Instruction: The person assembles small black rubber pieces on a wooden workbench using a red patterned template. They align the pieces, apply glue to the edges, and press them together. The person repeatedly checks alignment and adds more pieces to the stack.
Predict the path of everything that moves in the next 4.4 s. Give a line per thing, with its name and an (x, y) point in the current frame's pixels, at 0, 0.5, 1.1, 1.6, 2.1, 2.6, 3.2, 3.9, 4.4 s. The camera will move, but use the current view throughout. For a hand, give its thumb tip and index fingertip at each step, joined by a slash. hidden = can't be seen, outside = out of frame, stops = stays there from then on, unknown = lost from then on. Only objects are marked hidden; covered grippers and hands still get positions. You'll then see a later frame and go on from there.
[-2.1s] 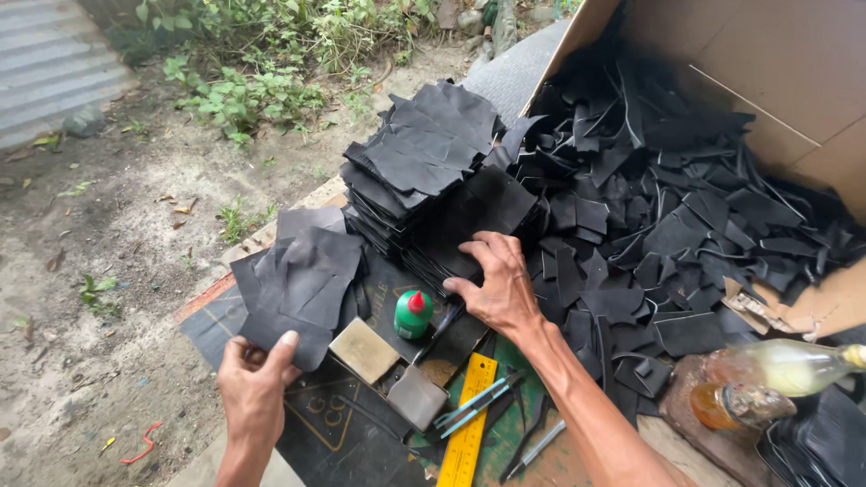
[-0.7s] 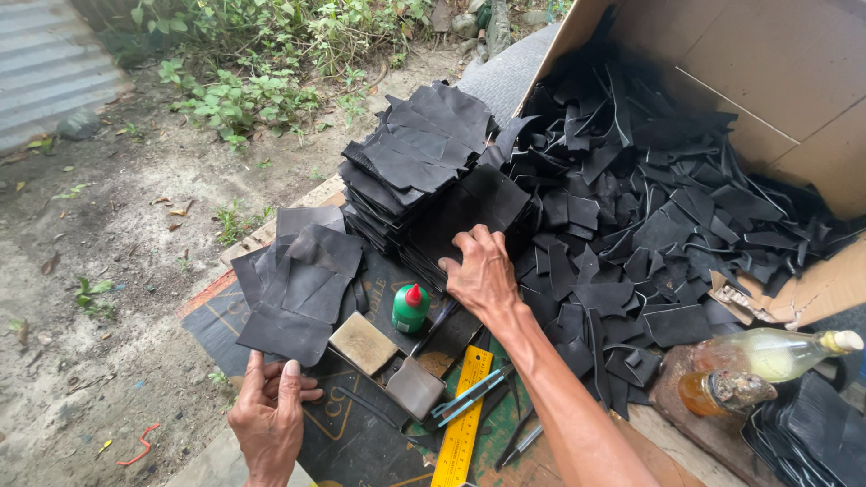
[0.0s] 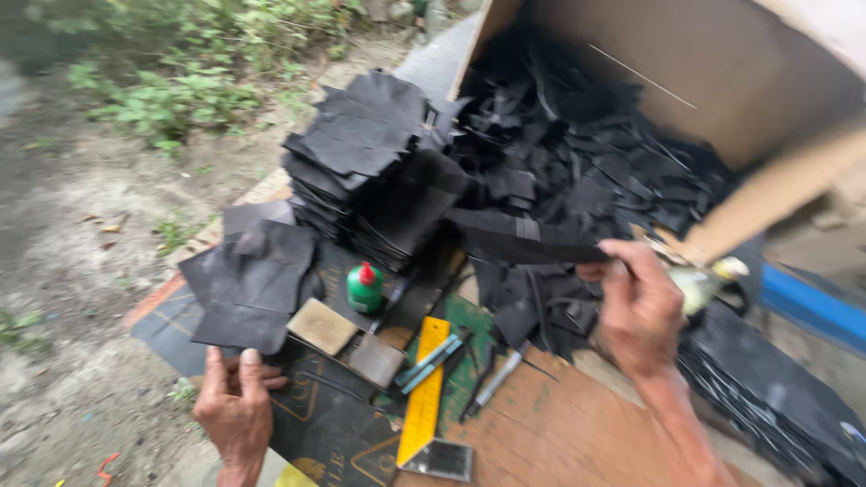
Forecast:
black rubber panel: (534, 243) outside outside outside outside (570, 486) (571, 486) (559, 481) (562, 484)
left hand: (250, 352)/(225, 336) (229, 342)/(228, 345) outside/(471, 432) outside/(473, 438) outside/(475, 441) outside/(475, 441) outside/(478, 443) outside outside
right hand: (616, 267)/(598, 255) outside outside outside outside outside outside outside outside

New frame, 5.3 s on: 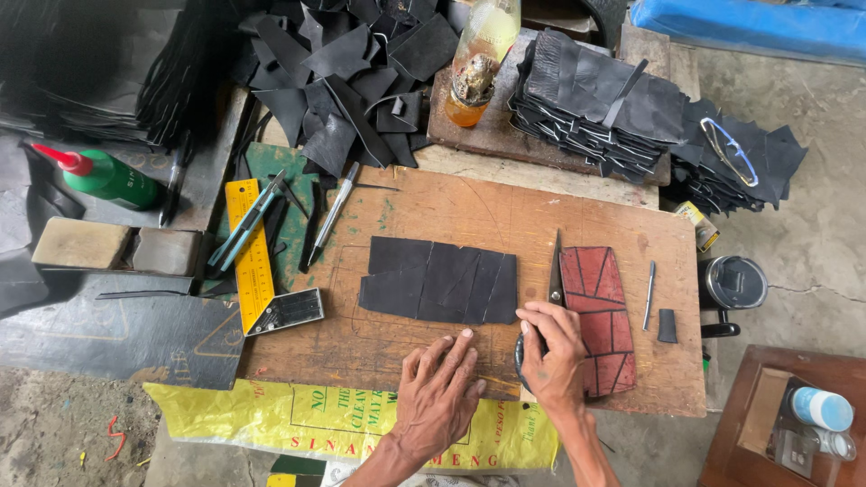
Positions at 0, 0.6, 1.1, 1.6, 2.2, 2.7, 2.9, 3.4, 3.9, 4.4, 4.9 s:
left hand: (478, 383)/(470, 352) (470, 372)/(471, 346) (469, 375)/(468, 349) (474, 389)/(481, 362) (478, 387)/(484, 362) (471, 387)/(479, 362) (465, 387)/(474, 367) (454, 398)/(466, 377) (403, 358)/(413, 338) (384, 268)/(365, 228) (426, 270)/(419, 247)
right hand: (529, 320)/(525, 309) (524, 317)/(518, 305) (522, 319)/(517, 306) (515, 325)/(515, 301) (517, 322)/(515, 300) (514, 321)/(512, 301) (513, 320)/(512, 300) (496, 303)/(494, 290) (447, 273)/(446, 254) (450, 274)/(448, 247) (442, 275)/(441, 247)

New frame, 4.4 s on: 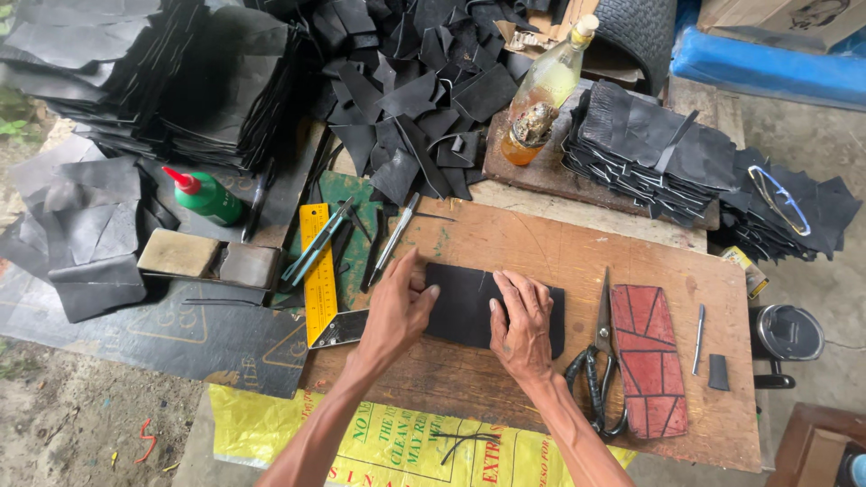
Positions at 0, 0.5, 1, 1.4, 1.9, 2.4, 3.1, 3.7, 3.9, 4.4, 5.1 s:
black rubber panel: (483, 308) (484, 313) (485, 313) (485, 314) (545, 319) (497, 314) (522, 314) stops
notched black rubber piece: hidden hidden hidden hidden (458, 391) (441, 299) (435, 287) stops
thin black rubber strip: hidden hidden hidden hidden hidden hidden hidden (475, 329) (475, 330) (458, 366) (424, 357)
light blue utility knife: (315, 245) (315, 245) (315, 245) (315, 245) (315, 245) (315, 245) (355, 214) (368, 237) (342, 230) (428, 347) (389, 356)
yellow try square: (318, 276) (318, 276) (318, 276) (318, 276) (318, 276) (318, 276) (318, 276) (335, 221) (333, 274) (331, 266) (331, 266)
left hand: (433, 293)/(416, 254) (470, 298)/(463, 275) (472, 299)/(468, 290) (467, 321)/(485, 281) (470, 383)/(466, 375) (421, 285)/(414, 259) (352, 245)/(343, 230) (374, 246)/(358, 239) (354, 235)/(341, 245) (468, 339)/(464, 348) (425, 351)/(421, 355)
right hand: (495, 304)/(496, 277) (487, 304)/(488, 276) (488, 306)/(490, 282) (485, 307)/(492, 279) (488, 306)/(490, 271) (516, 282)/(523, 255) (488, 323)/(495, 297) (474, 337)/(466, 311) (476, 337)/(471, 314) (477, 320)/(470, 315) (558, 333)/(561, 314)

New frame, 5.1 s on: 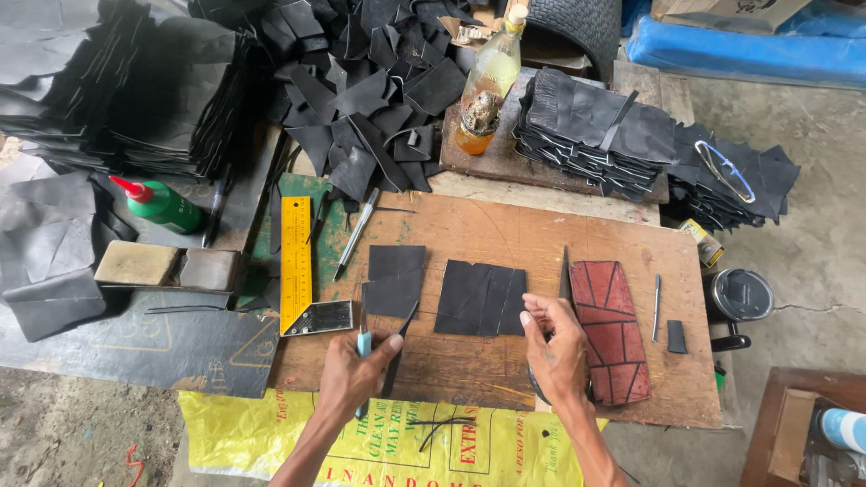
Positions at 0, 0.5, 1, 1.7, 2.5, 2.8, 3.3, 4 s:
notched black rubber piece: (394, 279) (394, 279) (394, 279) (385, 221) (374, 234) stops
thin black rubber strip: (398, 349) (421, 303) (421, 274) stops
light blue utility knife: (364, 352) (394, 287) (416, 312) (395, 237) (379, 243) stops
silver pen: (356, 233) (356, 233) (356, 233) (336, 224) stops
left hand: (399, 344)/(396, 348) (408, 292)/(408, 300) (417, 320)/(414, 329) (401, 238)/(380, 202) (396, 426)/(394, 410) (391, 448)/(389, 431) (389, 444)/(386, 429) (424, 274)/(426, 260)
right hand: (526, 314)/(527, 296) (518, 324)/(528, 292) stops

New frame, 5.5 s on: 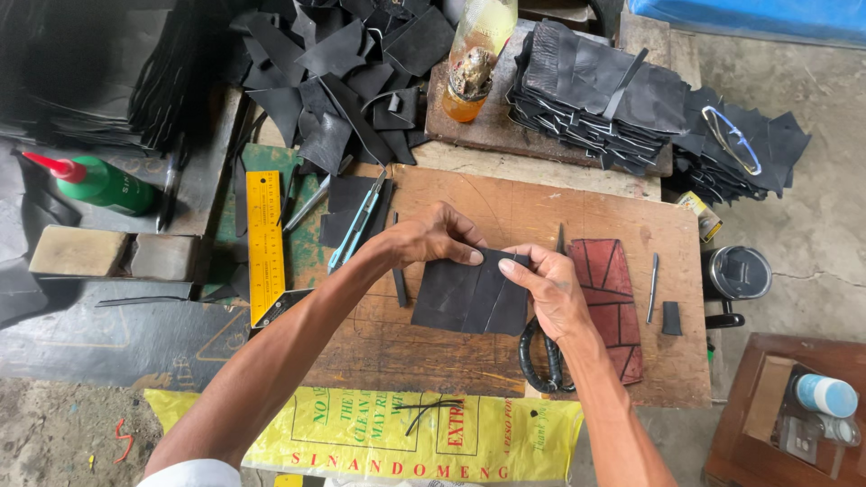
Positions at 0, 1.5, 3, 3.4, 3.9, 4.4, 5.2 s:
black rubber panel: (474, 292) (480, 282) (522, 255) (478, 280) stops
rectangular black rubber piece: hidden hidden (401, 242) (411, 236) (377, 216) (428, 267) (435, 275)
left hand: (477, 263)/(485, 251) (470, 248)/(470, 230) (409, 286)/(413, 289) (407, 261)/(385, 231) (370, 243)/(360, 222) (417, 294)/(413, 261) (418, 304)/(419, 268)
right hand: (505, 266)/(501, 258) (493, 281)/(502, 248) (500, 272)/(506, 267) (487, 323)/(488, 258) (476, 323)/(480, 262) (463, 311)/(460, 270) (455, 315)/(461, 273)

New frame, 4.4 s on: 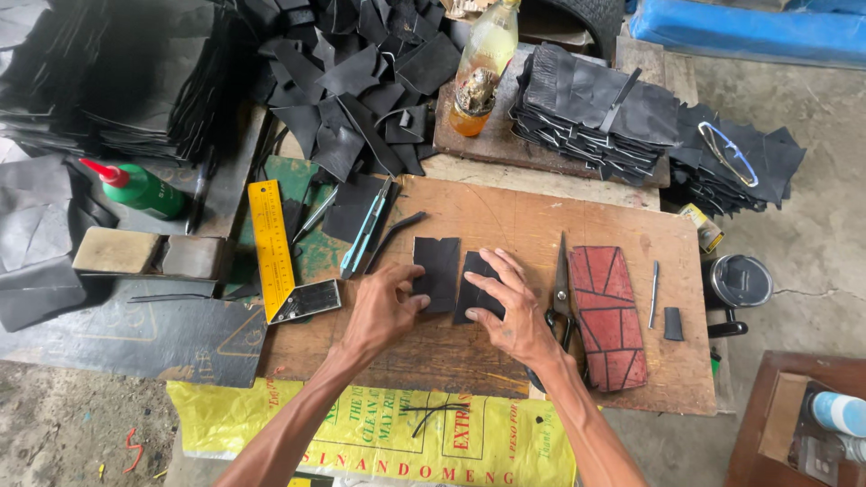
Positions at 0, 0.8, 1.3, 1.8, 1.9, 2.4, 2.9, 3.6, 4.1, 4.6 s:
thin black rubber strip: (390, 235) (390, 235) (390, 235) (390, 235) (390, 235) (390, 235) (402, 227) (406, 276) stops
light blue utility knife: (365, 230) (365, 230) (365, 230) (369, 219) (371, 217) (309, 192) (293, 211) stops
left hand: (425, 299)/(421, 267) (425, 309)/(427, 274) (425, 309)/(427, 271) (375, 257)/(363, 244) (377, 254)/(358, 244) (317, 230)/(307, 226) (393, 249)/(393, 231) (407, 296)/(408, 269) (408, 301)/(411, 269) (355, 310)/(360, 278)
right hand: (469, 316)/(466, 276) (461, 320)/(467, 280) (461, 317)/(467, 277) (468, 315)/(461, 272) (469, 313)/(462, 272) (466, 308)/(462, 272) (442, 299)/(439, 269) (444, 309)/(420, 257) (425, 301)/(417, 263) (418, 294)/(419, 266)

